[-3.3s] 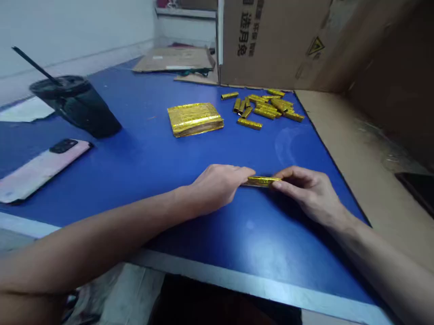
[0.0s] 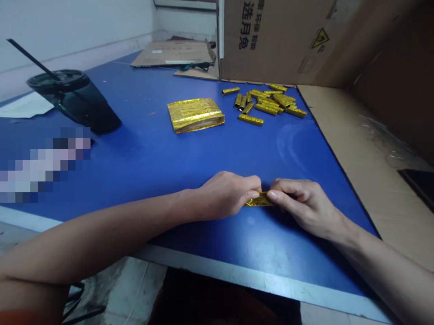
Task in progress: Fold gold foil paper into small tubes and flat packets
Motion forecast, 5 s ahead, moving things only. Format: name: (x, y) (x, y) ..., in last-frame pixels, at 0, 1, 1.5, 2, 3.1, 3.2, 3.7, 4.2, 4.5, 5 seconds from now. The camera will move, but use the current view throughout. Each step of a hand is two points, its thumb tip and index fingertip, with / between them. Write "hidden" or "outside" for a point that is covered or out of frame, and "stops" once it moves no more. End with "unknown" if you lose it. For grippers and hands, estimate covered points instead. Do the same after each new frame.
folded gold foil paper: (259, 200) (262, 183) (264, 183) (267, 178) (264, 181) (262, 188) (263, 196) (259, 185) (260, 180) (263, 211)
left hand: (255, 193)/(253, 198) (260, 186)/(253, 189) (262, 184)/(263, 184) (262, 174)/(263, 177) (260, 187)/(257, 183) (260, 192)/(258, 192) (261, 195)/(257, 201) (254, 177)/(250, 185) (253, 168)/(247, 175) (262, 194)/(256, 202)
right hand: (269, 193)/(284, 212) (274, 192)/(274, 201) (274, 190)/(272, 200) (276, 187)/(270, 186) (270, 189)/(273, 202) (267, 194)/(273, 209) (268, 191)/(283, 213) (279, 182)/(282, 204) (280, 178)/(282, 201) (262, 205)/(279, 217)

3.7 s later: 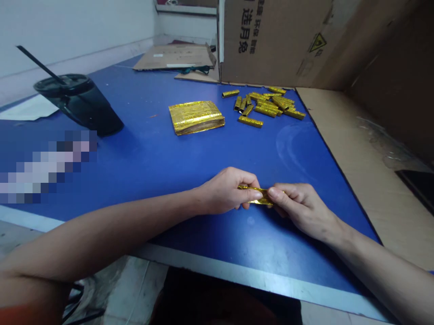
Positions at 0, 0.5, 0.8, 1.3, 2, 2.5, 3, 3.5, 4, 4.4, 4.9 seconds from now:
folded gold foil paper: (262, 196) (259, 185) (260, 180) (263, 211) (262, 182) (263, 186) (272, 218) (258, 182) (261, 173) (256, 178) (259, 189)
left hand: (261, 195)/(257, 201) (254, 177)/(250, 185) (253, 169)/(247, 175) (262, 194)/(255, 203) (254, 166)/(244, 183) (255, 171)/(246, 185) (265, 198)/(256, 212) (251, 165)/(244, 178) (249, 152)/(247, 174) (244, 171)/(248, 170) (257, 189)/(265, 176)
right hand: (268, 191)/(283, 213) (278, 182)/(282, 204) (279, 178)/(281, 202) (262, 205)/(278, 217) (273, 184)/(290, 203) (271, 186)/(286, 204) (261, 209)/(269, 226) (270, 189)/(275, 208) (276, 184)/(285, 196) (268, 189)/(265, 178) (268, 195)/(266, 205)

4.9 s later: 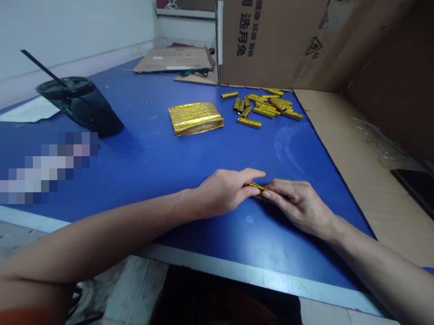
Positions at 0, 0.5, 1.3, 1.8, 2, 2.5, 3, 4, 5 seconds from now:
folded gold foil paper: (257, 189) (262, 196) (258, 177) (259, 177) (256, 183) (264, 200) (259, 186) (255, 186) (253, 182)
left hand: (256, 188)/(263, 176) (258, 197)/(253, 203) (245, 163)/(241, 173) (246, 162)/(241, 171) (253, 177)/(247, 182) (258, 197)/(256, 202) (249, 178)/(249, 185) (249, 172)/(244, 183) (249, 185)/(244, 179)
right hand: (266, 194)/(264, 204) (260, 203)/(274, 217) (274, 178)/(282, 198) (273, 182)/(286, 198) (269, 186)/(285, 201) (258, 208)/(275, 218) (266, 192)/(274, 206) (270, 184)/(278, 202) (268, 187)/(264, 182)

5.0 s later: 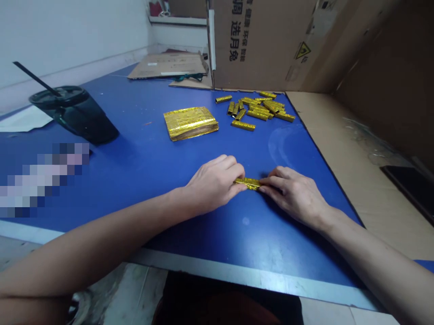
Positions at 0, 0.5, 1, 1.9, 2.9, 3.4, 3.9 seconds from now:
left hand: (245, 186)/(239, 181) (238, 188)/(237, 188) (239, 186)/(236, 188) (237, 179)/(237, 183) (235, 176)/(231, 178) (242, 187)/(239, 188) (247, 207)/(249, 190)
right hand: (264, 188)/(260, 183) (267, 178)/(266, 185) (266, 194)/(261, 193) (271, 182)/(267, 183) (260, 195)/(261, 195) (251, 211)/(255, 204) (251, 211)/(257, 205)

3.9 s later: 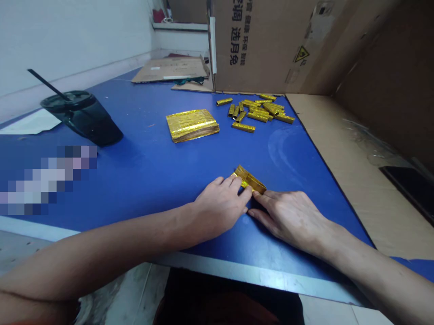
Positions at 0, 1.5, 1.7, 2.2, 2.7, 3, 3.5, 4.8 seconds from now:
folded gold foil paper: (248, 181) (247, 191) (248, 192) (254, 194) (255, 200) (252, 204) (251, 198) (248, 189)
left hand: (246, 207)/(249, 190) (240, 193)/(245, 186) (239, 196)/(235, 189) (243, 190)/(245, 189) (245, 191)/(246, 195) (249, 197)/(250, 199) (244, 188)/(244, 193) (235, 183)/(238, 187)
right hand: (251, 210)/(256, 205) (265, 178)/(260, 175) (264, 178)/(258, 175) (262, 183)/(265, 192) (260, 191)/(260, 200) (257, 194)/(259, 204) (260, 189)/(257, 198) (261, 195)/(259, 191)

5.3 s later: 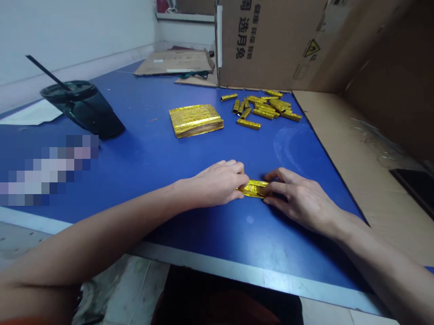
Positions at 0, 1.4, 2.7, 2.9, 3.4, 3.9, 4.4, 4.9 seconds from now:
folded gold foil paper: (253, 189) (252, 185) (252, 183) (254, 184) (261, 186) stops
left hand: (240, 194)/(240, 189) (240, 180)/(239, 183) (238, 186)/(257, 190) (242, 190)/(256, 190) (256, 214)/(258, 202) (256, 216)/(257, 205) (255, 228)/(262, 204) (259, 236)/(257, 209)
right hand: (269, 196)/(263, 194) (269, 184)/(263, 186) (266, 196)/(258, 192) (270, 204)/(259, 188) (274, 185)/(265, 183) (267, 178)/(265, 162) (267, 176)/(264, 162) (265, 179)/(266, 157)

